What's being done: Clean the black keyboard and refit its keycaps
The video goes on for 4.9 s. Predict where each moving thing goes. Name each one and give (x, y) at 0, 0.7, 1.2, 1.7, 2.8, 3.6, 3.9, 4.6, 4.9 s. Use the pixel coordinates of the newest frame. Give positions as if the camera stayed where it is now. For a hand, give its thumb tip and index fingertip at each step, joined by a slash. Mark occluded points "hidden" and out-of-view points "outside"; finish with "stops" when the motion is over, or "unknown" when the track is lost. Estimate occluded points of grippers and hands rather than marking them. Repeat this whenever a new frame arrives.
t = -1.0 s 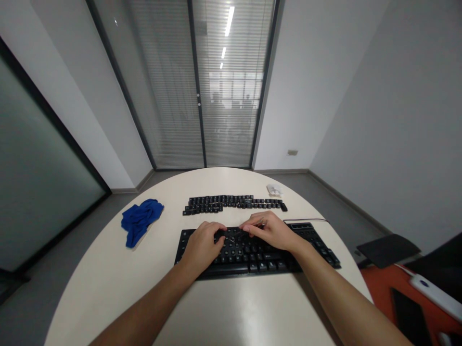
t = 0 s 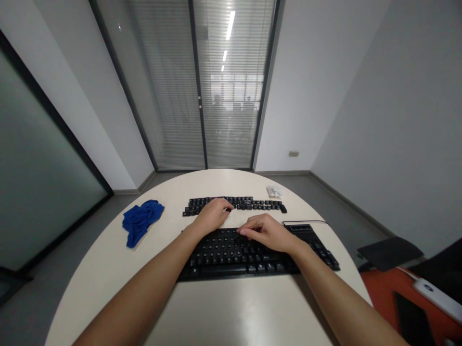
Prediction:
wire keycap puller: (248, 234) (246, 234) (247, 235) (247, 235) (249, 231) (234, 235) (234, 237) (238, 238) (241, 238)
black keyboard: (255, 253) (255, 253) (255, 253) (255, 253) (250, 251) (239, 248) stops
left hand: (226, 212)/(234, 211) (227, 216)/(232, 216) (226, 213)/(231, 210) (225, 212)/(230, 208) (233, 241)/(235, 230) (222, 239)/(227, 235) (223, 239)/(228, 235) (228, 249)/(230, 242) (233, 253)/(232, 245)
right hand: (240, 232)/(239, 236) (240, 231)/(238, 236) (240, 231)/(239, 236) (241, 231)/(238, 235) (246, 216)/(246, 230) (230, 227)/(232, 238) (228, 230)/(234, 241) (233, 237)/(233, 241) (237, 235)/(235, 239)

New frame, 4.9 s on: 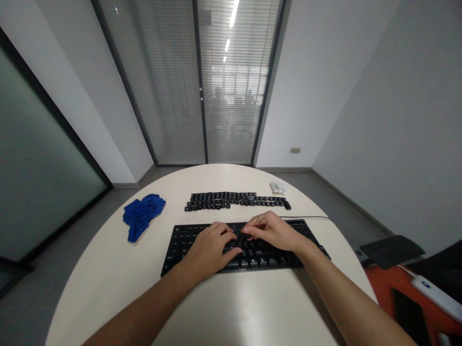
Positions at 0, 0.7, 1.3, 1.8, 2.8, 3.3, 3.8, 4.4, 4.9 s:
wire keycap puller: (248, 235) (247, 231) (245, 230) (245, 230) (250, 230) (255, 225) (254, 228) stops
black keycap: hidden (239, 237) (238, 234) (238, 234) (233, 239) (231, 238) (228, 236) (234, 218) (239, 204)
left hand: (239, 250)/(237, 241) (238, 241)/(237, 239) (233, 237)/(237, 231) (233, 238)/(238, 233) (231, 244)/(238, 235) (230, 241)/(235, 238) (226, 237)/(233, 233) (232, 220)/(236, 219) (238, 208)/(242, 206)
right hand: (244, 232)/(242, 236) (244, 228)/(241, 227) (242, 230)/(238, 230) (241, 229)/(238, 229) (248, 226)/(246, 228) (254, 214)/(254, 219) (253, 217)/(253, 222) stops

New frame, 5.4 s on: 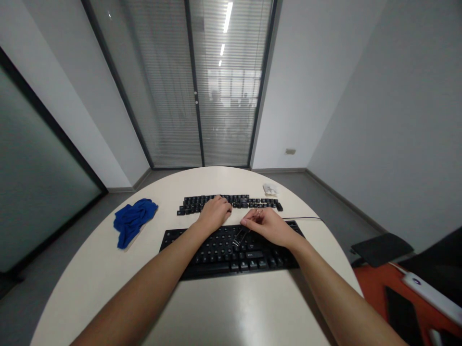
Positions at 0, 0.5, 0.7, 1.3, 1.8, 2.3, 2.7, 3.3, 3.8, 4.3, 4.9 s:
wire keycap puller: (243, 232) (243, 231) (244, 231) (243, 232) (241, 232) (229, 239) (230, 238) (234, 237) (233, 232) stops
black keyboard: (239, 250) (239, 250) (239, 250) (239, 250) (236, 249) (229, 250) stops
left hand: (230, 213)/(230, 213) (228, 211)/(229, 209) (228, 211)/(228, 209) (225, 210)/(227, 206) (228, 241)/(229, 231) (220, 240)/(222, 232) (221, 243)/(225, 236) (226, 250)/(227, 238) (224, 246)/(226, 242) (218, 244)/(221, 238) (218, 244)/(220, 239)
right hand: (240, 224)/(243, 227) (240, 224)/(243, 228) (240, 224)/(243, 227) (240, 224)/(242, 227) (237, 221)/(237, 231) (222, 235)/(228, 244) (226, 235)/(229, 244) (231, 232)/(230, 239) (232, 222)/(229, 229) (226, 232)/(223, 235) (226, 235)/(221, 235)

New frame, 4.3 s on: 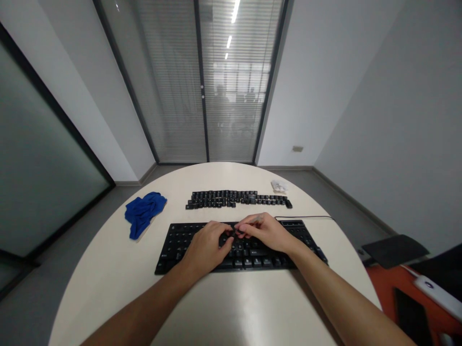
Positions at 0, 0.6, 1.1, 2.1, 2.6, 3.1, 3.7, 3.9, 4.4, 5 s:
wire keycap puller: (242, 230) (244, 229) (244, 229) (251, 235) (254, 236) (264, 220) stops
black keycap: (232, 234) (232, 233) (232, 232) (232, 232) (226, 225) (230, 228) (239, 208) (243, 205) hidden hidden
left hand: (230, 238)/(232, 233) (229, 238)/(231, 234) (231, 236)/(235, 231) (233, 233)/(235, 233) (227, 226)/(231, 224) (230, 232)/(233, 230) (240, 208)/(242, 207) (245, 206)/(245, 205) (243, 206)/(243, 204) (241, 206)/(242, 205)
right hand: (239, 227)/(234, 230) (239, 230)/(232, 230) (240, 226)/(234, 229) (239, 244)/(238, 240) (240, 244)/(241, 241) (254, 224)/(256, 224) stops

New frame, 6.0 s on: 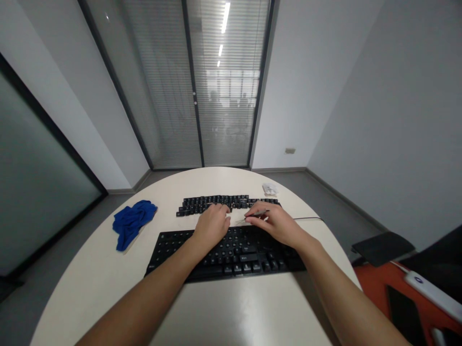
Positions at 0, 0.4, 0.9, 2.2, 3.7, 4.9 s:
wire keycap puller: (254, 216) (244, 228) (233, 236) (236, 235) (237, 231) (243, 229)
black keyboard: (232, 253) (229, 253) (223, 250) stops
left hand: (228, 218)/(229, 215) (230, 240)/(231, 231) (225, 237)/(225, 230) (229, 251)/(230, 246) (229, 238)/(229, 238) (225, 229)/(229, 229)
right hand: (246, 218)/(246, 219) (240, 221)/(244, 228) (227, 236)/(230, 239) (233, 234)/(234, 233) (232, 229)/(234, 232) (236, 233)/(237, 232)

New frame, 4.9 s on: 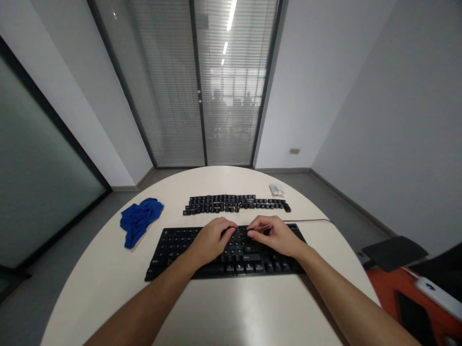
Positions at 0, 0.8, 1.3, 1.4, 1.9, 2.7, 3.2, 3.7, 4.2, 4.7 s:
wire keycap puller: (254, 231) (259, 224) (259, 224) (259, 224) (259, 226) stops
black keycap: (236, 229) (233, 230) (232, 228) (231, 229) (230, 230) (246, 213) (246, 212) hidden hidden hidden
left hand: (235, 230)/(239, 230) (232, 231)/(234, 231) (230, 230)/(234, 229) (230, 231)/(234, 229) (231, 232)/(231, 230) (246, 218)/(246, 218) (248, 217)/(248, 214) (246, 214)/(247, 210) stops
right hand: (248, 234)/(248, 234) (262, 213)/(260, 217) (261, 214)/(260, 219) (261, 214)/(259, 218) (260, 216)/(259, 220) (261, 216)/(260, 221) (261, 217)/(260, 221) (261, 217)/(260, 222) (261, 217)/(260, 221) (263, 213)/(261, 223)

